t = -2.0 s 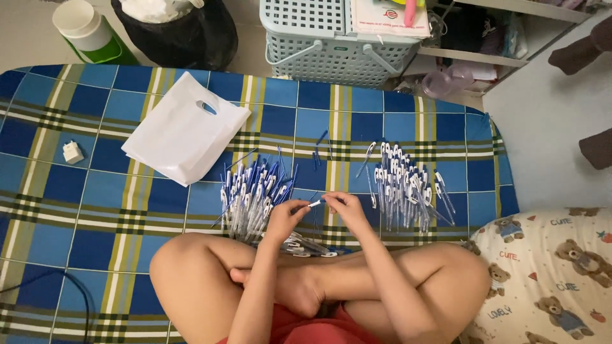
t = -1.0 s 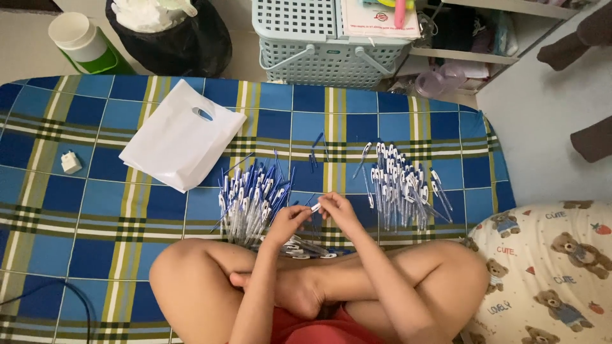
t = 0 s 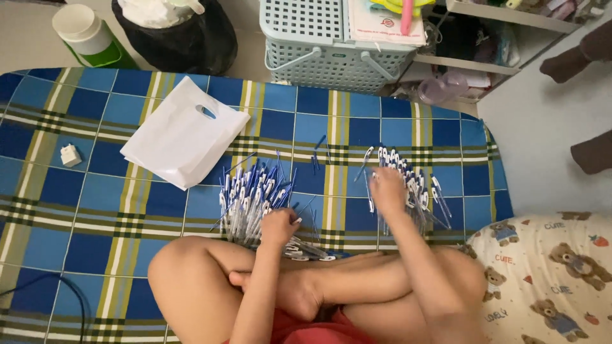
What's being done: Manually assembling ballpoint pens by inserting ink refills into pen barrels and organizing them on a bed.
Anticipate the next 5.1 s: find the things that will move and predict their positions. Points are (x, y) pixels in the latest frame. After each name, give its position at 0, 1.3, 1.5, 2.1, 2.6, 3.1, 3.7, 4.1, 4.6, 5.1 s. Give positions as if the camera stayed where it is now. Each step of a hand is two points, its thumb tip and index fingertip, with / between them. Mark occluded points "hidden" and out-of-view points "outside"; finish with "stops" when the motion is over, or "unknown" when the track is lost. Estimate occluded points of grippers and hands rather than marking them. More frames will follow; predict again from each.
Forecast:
clear pen with white clip: (295, 222) (295, 201) (295, 201) (298, 199) (281, 194) (302, 207) (305, 210) (308, 214) (311, 217) (311, 219)
blue pen plunger: hidden hidden hidden hidden (292, 210) (316, 202) (318, 204) (318, 209) hidden hidden
left hand: (299, 223)/(294, 221) (293, 200)/(296, 201) (293, 201)/(296, 200) (295, 197)/(302, 196) (278, 193)/(283, 189) (300, 205)/(305, 204) (303, 209)/(309, 208) (306, 211)/(311, 212) (310, 215)/(315, 214) (310, 217)/(315, 216)
right hand: (370, 179)/(371, 170) (333, 190)/(331, 189) (334, 189)/(331, 189) (306, 198)/(306, 178) (298, 209)/(298, 206) (322, 202)/(320, 197) (322, 204)/(321, 200) (321, 204)/(325, 214) (318, 206)/(324, 221) (315, 215)/(319, 220)

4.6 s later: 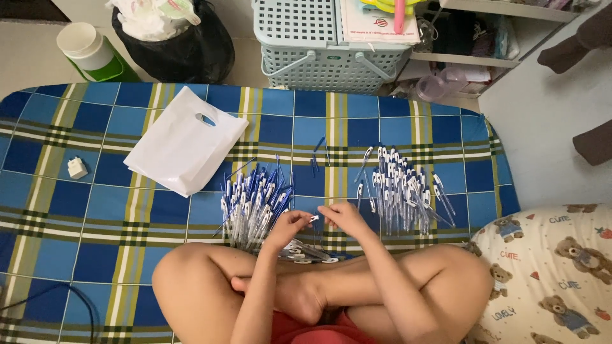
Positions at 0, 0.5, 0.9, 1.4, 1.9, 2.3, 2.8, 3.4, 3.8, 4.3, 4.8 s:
clear pen with white clip: (312, 219) (312, 221) (312, 216) (421, 172) hidden hidden hidden hidden hidden hidden hidden
left hand: (310, 217)/(316, 217) (311, 219)/(316, 219) (315, 214)/(318, 211) (312, 219)/(313, 213) (301, 219)/(304, 216) (312, 241)/(316, 237) (301, 219)/(302, 215) (312, 226)/(308, 228) (313, 226)/(307, 230) (314, 228)/(307, 237) (311, 220)/(308, 224)
right hand: (318, 208)/(325, 223) (315, 217)/(319, 222) (312, 213)/(314, 215) (409, 164)/(418, 159) (357, 196)/(358, 190) (320, 250)/(321, 244) (324, 241)/(325, 238) (323, 255)/(326, 251) (325, 255)/(331, 255) (322, 264)/(335, 263) (323, 262)/(335, 261)

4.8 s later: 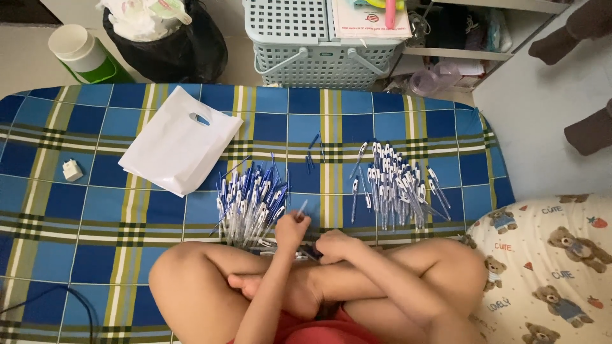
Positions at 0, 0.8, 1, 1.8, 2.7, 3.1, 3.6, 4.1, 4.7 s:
clear pen with white clip: (300, 210) (285, 203) (287, 204) (291, 205) (297, 204) (314, 207) (305, 206) (314, 202) (317, 207)
left hand: (307, 217)/(305, 221) (288, 202)/(290, 204) (290, 201)/(290, 201) (294, 203)/(294, 204) (309, 206)/(309, 206) (315, 211)/(317, 207) (296, 202)/(291, 198) (307, 206)/(305, 201) (313, 216)/(315, 211)
right hand: (320, 258)/(332, 257) (321, 215)/(326, 213) (320, 215)/(322, 215) (314, 222)/(314, 219) (313, 221)/(311, 217) (325, 195)/(325, 194) (329, 192)/(327, 191) (336, 185)/(338, 187) (334, 189)/(333, 191)

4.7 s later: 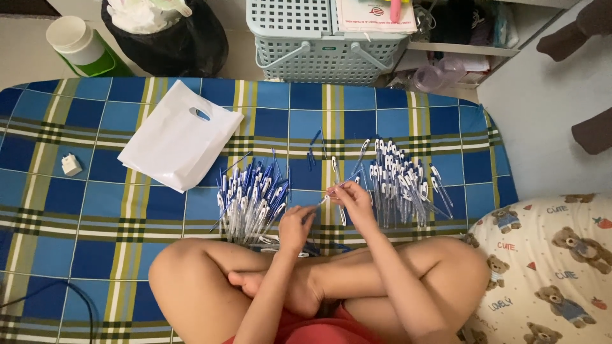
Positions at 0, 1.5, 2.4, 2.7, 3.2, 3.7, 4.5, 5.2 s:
right hand: (335, 187)/(334, 188) (335, 244)/(336, 239) (333, 201)/(332, 197) (335, 201)/(334, 196) (332, 205)/(334, 192) (335, 202)/(338, 195) (333, 199)/(340, 210) (326, 205)/(337, 212)

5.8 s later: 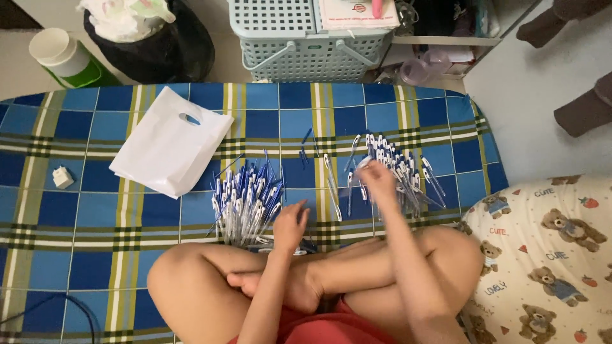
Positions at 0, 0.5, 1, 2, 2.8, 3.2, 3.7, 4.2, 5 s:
clear pen with white clip: (364, 164) (410, 169) hidden hidden hidden hidden hidden hidden hidden
clear pen with white clip: hidden hidden hidden (307, 218) (290, 207) (291, 208) (292, 209) (301, 214) (303, 194)
left hand: (307, 208)/(306, 201) (308, 247)/(306, 243) (311, 250)/(306, 248) (314, 216)/(309, 220) (296, 203)/(298, 205) (299, 204)/(300, 206) (300, 204)/(301, 206) (310, 209)/(311, 209) (296, 205)/(293, 204)
right hand: (356, 170)/(361, 165) (399, 167)/(411, 157) (325, 245)/(326, 241) (320, 224)/(320, 219) (317, 221)/(315, 218) (318, 221)/(314, 216) (317, 221)/(314, 217) (315, 222)/(312, 217) (326, 193)/(326, 193)

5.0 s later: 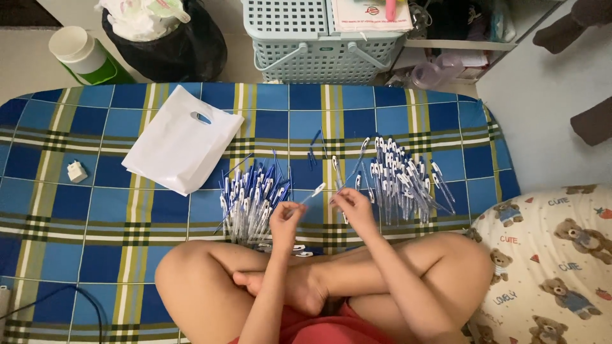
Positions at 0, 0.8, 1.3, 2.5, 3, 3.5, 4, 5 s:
clear pen with white clip: (311, 196) (320, 208) (316, 206) (315, 205) (318, 207) stops
left hand: (304, 207)/(301, 205) (313, 215)/(316, 208) (312, 213)/(314, 207) (307, 212)/(310, 205) (304, 211)/(309, 205) (304, 211)/(310, 207) stops
right hand: (334, 196)/(334, 196) (333, 195)/(336, 195) (329, 199)/(329, 188) (345, 197)/(340, 192) (346, 203)/(340, 201) (341, 203)/(339, 200) (341, 208)/(341, 202) (337, 204)/(338, 204)

